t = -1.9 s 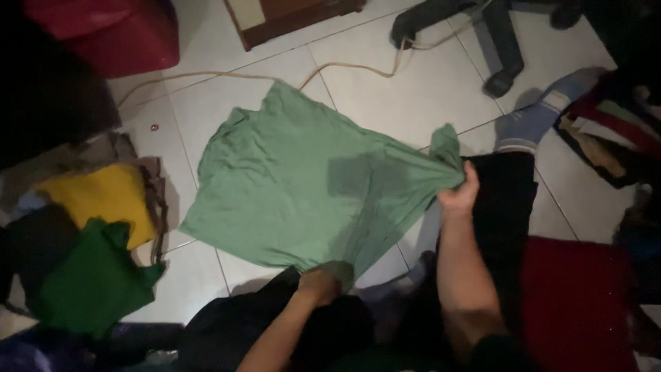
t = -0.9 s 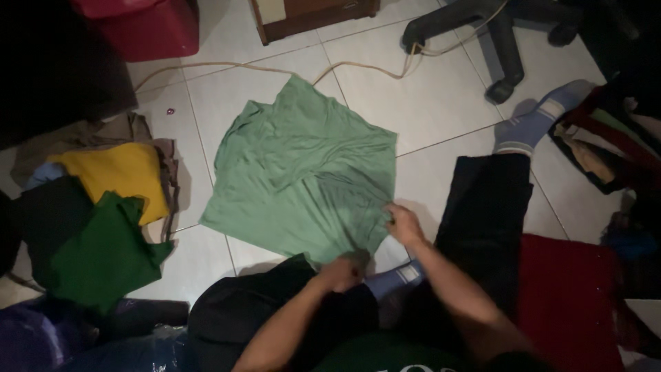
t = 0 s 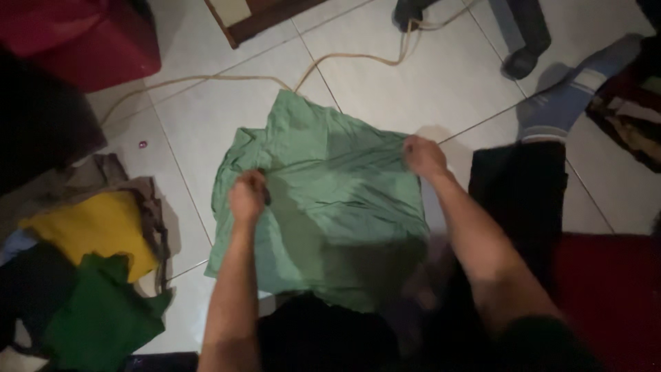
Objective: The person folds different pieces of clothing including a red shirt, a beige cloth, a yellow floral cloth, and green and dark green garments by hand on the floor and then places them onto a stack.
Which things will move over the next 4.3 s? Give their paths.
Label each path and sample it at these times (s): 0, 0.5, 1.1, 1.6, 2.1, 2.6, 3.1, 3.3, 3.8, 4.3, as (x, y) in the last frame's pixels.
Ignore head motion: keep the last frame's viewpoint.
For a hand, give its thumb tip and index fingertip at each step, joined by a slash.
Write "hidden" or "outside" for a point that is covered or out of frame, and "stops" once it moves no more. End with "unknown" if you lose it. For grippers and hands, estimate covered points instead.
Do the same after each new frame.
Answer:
light green shirt: (320, 202) (325, 213) (335, 199) (332, 236) (342, 266) (342, 299) (328, 237) (331, 244) (326, 282) (323, 272)
left hand: (257, 181)/(259, 178) (255, 159)/(255, 164) (254, 240)/(224, 232) (219, 268)/(225, 270) (210, 286)/(218, 285) (209, 242)/(217, 246) (254, 254)/(231, 238) (256, 266)/(249, 262) (269, 294)/(258, 288) (266, 279)/(243, 272)
right hand: (408, 150)/(404, 147) (406, 155)/(407, 153) (389, 315)/(382, 289) (378, 308)/(377, 283) (411, 315)/(406, 303) (439, 231)/(434, 224) (412, 242)/(432, 230) (421, 244)/(423, 237) (390, 238)/(387, 225) (383, 258)/(395, 238)

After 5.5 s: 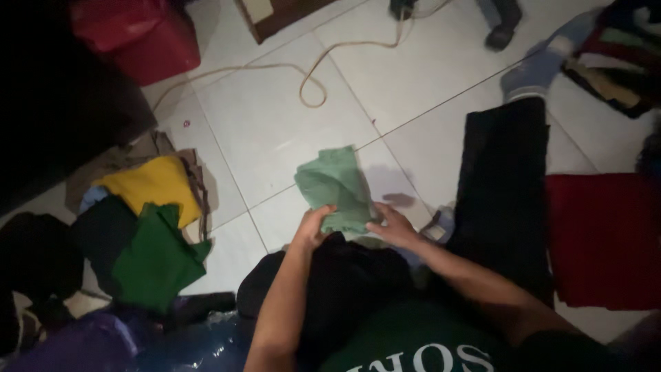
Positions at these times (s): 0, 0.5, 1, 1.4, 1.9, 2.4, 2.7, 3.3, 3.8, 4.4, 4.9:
light green shirt: (335, 190) (395, 213) (442, 224) outside outside outside stops
dark green garment: (158, 258) (158, 258) (158, 258) (158, 258) (158, 258) (158, 258) (158, 258) (158, 258) (153, 245) (133, 312) outside
left hand: (332, 207)/(334, 205) (339, 242)/(360, 218) (384, 217)/(395, 212) (375, 187)/(375, 189) (383, 178)/(380, 182) (371, 191)/(370, 193) (360, 206)/(366, 206) (202, 246)/(206, 243) (183, 246)/(186, 248) (171, 248)/(182, 233) (329, 321)/(324, 283)
right hand: (367, 227)/(372, 203) (469, 189)/(401, 188) (485, 205)/(454, 197) outside outside/(634, 1) (659, 40)/(650, 37) (473, 101)/(474, 107) (323, 263)/(321, 263) (327, 250)/(326, 249) (290, 218)/(284, 172) (344, 298)/(319, 291)

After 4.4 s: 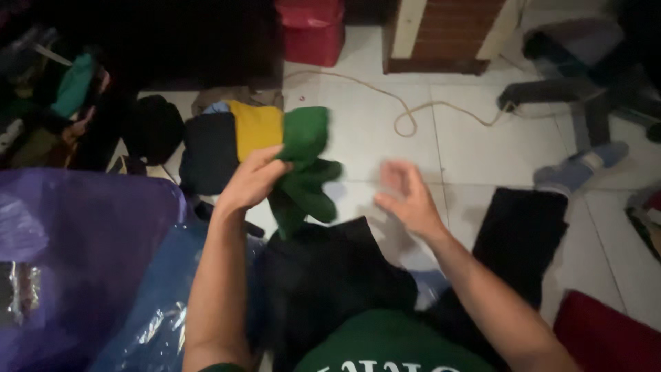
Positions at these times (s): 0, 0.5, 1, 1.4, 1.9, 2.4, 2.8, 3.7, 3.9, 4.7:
dark green garment: (303, 170) (403, 310) (359, 243) (339, 292) (336, 293) (333, 294) (354, 294) (432, 136) (415, 179) (414, 196)
left hand: (287, 165)/(298, 161) (365, 292)/(374, 261) (267, 272)/(277, 257) (281, 315)/(272, 303) (286, 266)/(285, 263) (287, 263)/(286, 259) (265, 236)/(277, 240) (328, 140)/(330, 149) (339, 197)/(334, 203) (341, 178)/(335, 174)
right hand: (376, 197)/(388, 164) (415, 263)/(398, 248) (442, 233)/(421, 231) (422, 313)/(414, 297) (324, 291)/(304, 263) (320, 274)/(313, 272) (416, 312)/(414, 283) (513, 192)/(508, 177) (466, 243)/(464, 236) (471, 223)/(473, 213)

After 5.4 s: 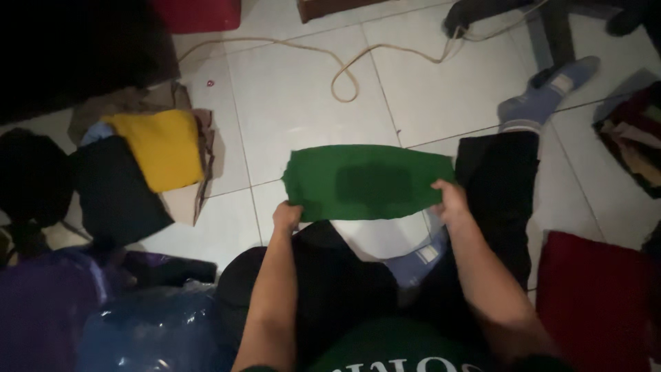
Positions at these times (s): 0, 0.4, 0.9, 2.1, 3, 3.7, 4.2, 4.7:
dark green garment: (367, 183) (331, 176) (334, 180) outside outside outside outside outside
left hand: (300, 206)/(295, 207) (281, 184)/(296, 195) (308, 195)/(298, 194) (471, 232)/(475, 231) (434, 210)/(435, 212) (501, 199)/(498, 201) (489, 205)/(494, 203) (468, 224)/(465, 220)
right hand: (431, 181)/(429, 179) (322, 190)/(329, 175) (369, 201)/(380, 198) outside outside outside outside (503, 149)/(511, 127)

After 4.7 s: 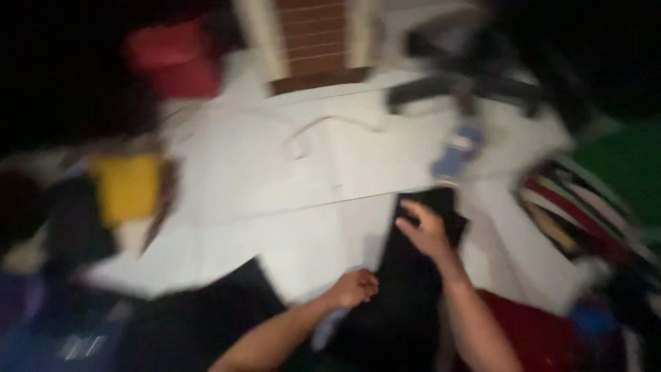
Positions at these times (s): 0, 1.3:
left hand: (376, 290)/(375, 287) (108, 239)/(109, 241)
right hand: (398, 220)/(404, 201) (298, 283)/(300, 278)

